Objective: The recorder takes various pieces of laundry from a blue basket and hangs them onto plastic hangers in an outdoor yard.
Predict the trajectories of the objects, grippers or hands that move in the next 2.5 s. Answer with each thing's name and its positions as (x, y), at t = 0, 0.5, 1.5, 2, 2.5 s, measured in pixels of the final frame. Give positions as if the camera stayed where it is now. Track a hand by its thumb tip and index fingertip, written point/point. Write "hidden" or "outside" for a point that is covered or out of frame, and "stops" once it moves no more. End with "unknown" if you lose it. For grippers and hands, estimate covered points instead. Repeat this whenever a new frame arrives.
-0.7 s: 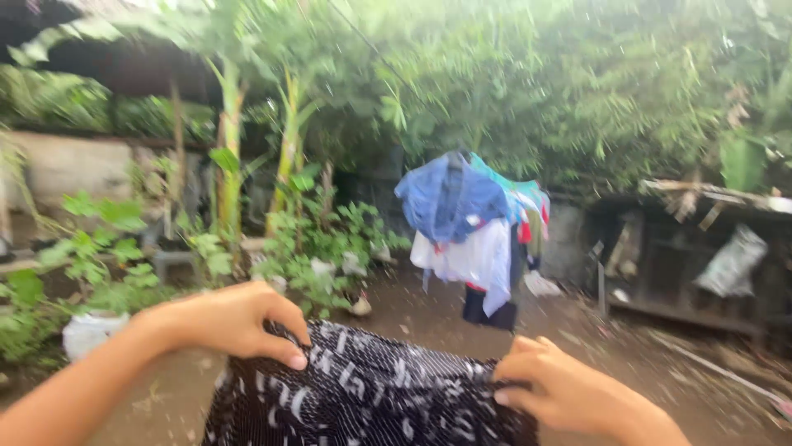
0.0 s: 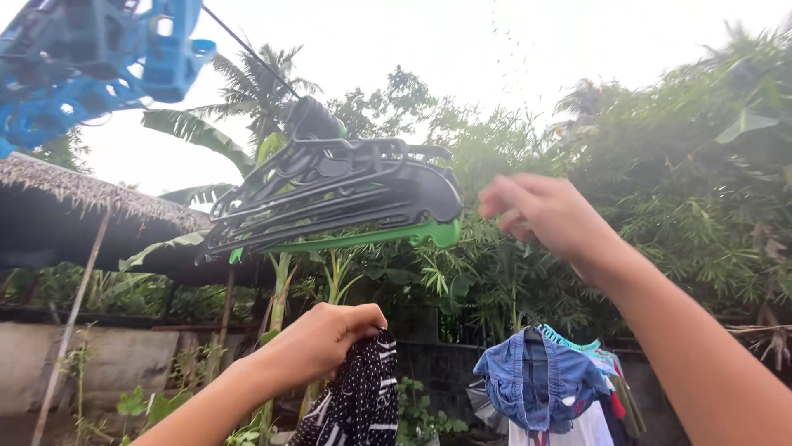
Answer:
black garment with white pattern: (356, 396) (292, 386) outside outside outside
black plastic hanger: hidden (364, 163) (599, 382) outside outside
left hand: (364, 336)/(374, 332) (342, 330)/(311, 339) (367, 415)/(389, 412) (374, 416)/(413, 425) (391, 437)/(420, 440)
right hand: (499, 187)/(483, 207) (399, 179)/(391, 175) outside outside outside

